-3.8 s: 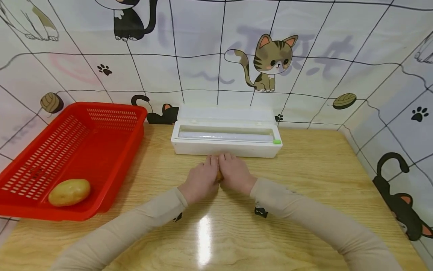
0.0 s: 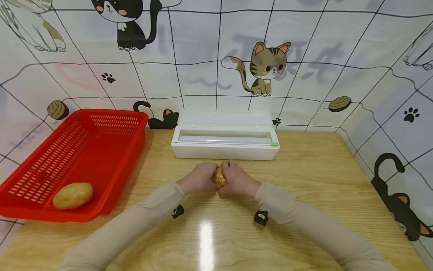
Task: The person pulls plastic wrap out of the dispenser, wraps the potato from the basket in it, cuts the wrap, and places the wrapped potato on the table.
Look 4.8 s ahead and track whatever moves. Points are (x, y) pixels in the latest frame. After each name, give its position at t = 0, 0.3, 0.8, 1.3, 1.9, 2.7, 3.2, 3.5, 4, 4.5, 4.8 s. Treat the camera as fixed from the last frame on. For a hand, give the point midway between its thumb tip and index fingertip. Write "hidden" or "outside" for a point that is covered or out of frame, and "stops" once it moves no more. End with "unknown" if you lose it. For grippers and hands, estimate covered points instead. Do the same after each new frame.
plastic-wrapped potato: (220, 178) (219, 176) (219, 177) (220, 179) (221, 178) (220, 177) (221, 178) (225, 177) (284, 173) (320, 157) (320, 157)
right hand: (224, 183) (223, 183) (222, 183) (222, 182) (225, 180) (223, 180) (224, 179) (228, 183) (286, 176) (323, 161) (323, 160)

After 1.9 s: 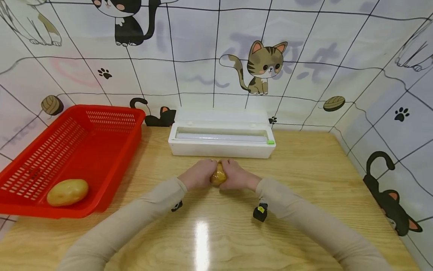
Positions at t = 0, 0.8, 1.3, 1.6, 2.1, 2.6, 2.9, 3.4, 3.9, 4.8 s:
plastic-wrapped potato: (219, 175) (218, 174) (218, 175) (222, 174) (279, 171) (315, 155) (315, 155) (317, 152) (320, 157) (320, 157)
left hand: (217, 177) (214, 177) (220, 176) (224, 177) (224, 177) (216, 176) (212, 175) (200, 156) (185, 143) (185, 135)
right hand: (222, 178) (220, 178) (221, 177) (225, 180) (281, 173) (318, 159) (318, 158) (311, 153) (267, 142) (264, 139)

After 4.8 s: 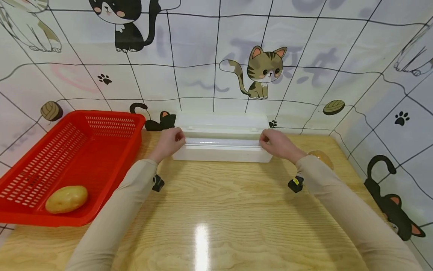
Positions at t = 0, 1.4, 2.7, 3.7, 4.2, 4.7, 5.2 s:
clear plastic wrap sheet: (222, 142) (221, 139) (223, 132) (223, 128) (222, 126) (222, 123) (223, 120)
left hand: (186, 139) (184, 130) (182, 116) (180, 109) (178, 104) (177, 99) (177, 94)
right hand: (264, 143) (263, 138) (266, 126) (270, 115) (271, 110) (272, 105) (274, 99)

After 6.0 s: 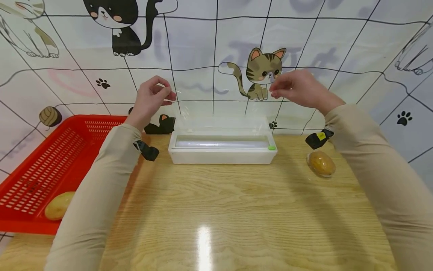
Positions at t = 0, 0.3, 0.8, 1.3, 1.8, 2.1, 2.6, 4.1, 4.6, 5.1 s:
clear plastic wrap sheet: (223, 119) (223, 116) (223, 113) (223, 109) (223, 106) (224, 105) (223, 102) (224, 101) (226, 111) (227, 135)
left hand: (173, 87) (173, 82) (170, 75) (169, 66) (167, 60) (166, 56) (164, 49) (157, 42) (153, 60) (161, 104)
right hand: (275, 94) (278, 90) (281, 81) (284, 73) (285, 64) (287, 60) (288, 54) (298, 55) (307, 81) (304, 139)

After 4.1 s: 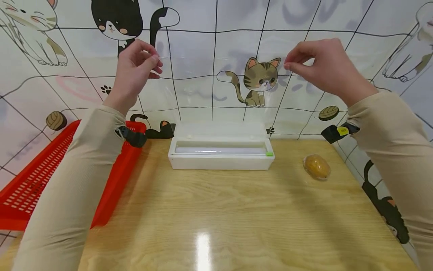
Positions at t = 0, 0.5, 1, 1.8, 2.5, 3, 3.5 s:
clear plastic wrap sheet: (222, 107) (223, 116) (223, 138) (224, 192) (220, 202) stops
left hand: (160, 53) (156, 69) (163, 109) (179, 212) (169, 242) (172, 243) (173, 248)
right hand: (290, 65) (298, 88) (294, 142) (279, 221) (277, 244) (272, 248) (269, 252)

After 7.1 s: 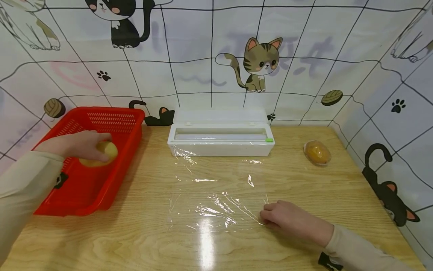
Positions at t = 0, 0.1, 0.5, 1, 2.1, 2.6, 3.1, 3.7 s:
yellow potato: (99, 154) (101, 153) (110, 145) (138, 145) (211, 183) (223, 188) (222, 192) (223, 192)
left hand: (113, 154) (115, 153) (122, 147) (151, 147) (217, 184) (230, 187) (231, 191) (233, 188)
right hand: (269, 226) (270, 226) (271, 224) (271, 221) (269, 219) stops

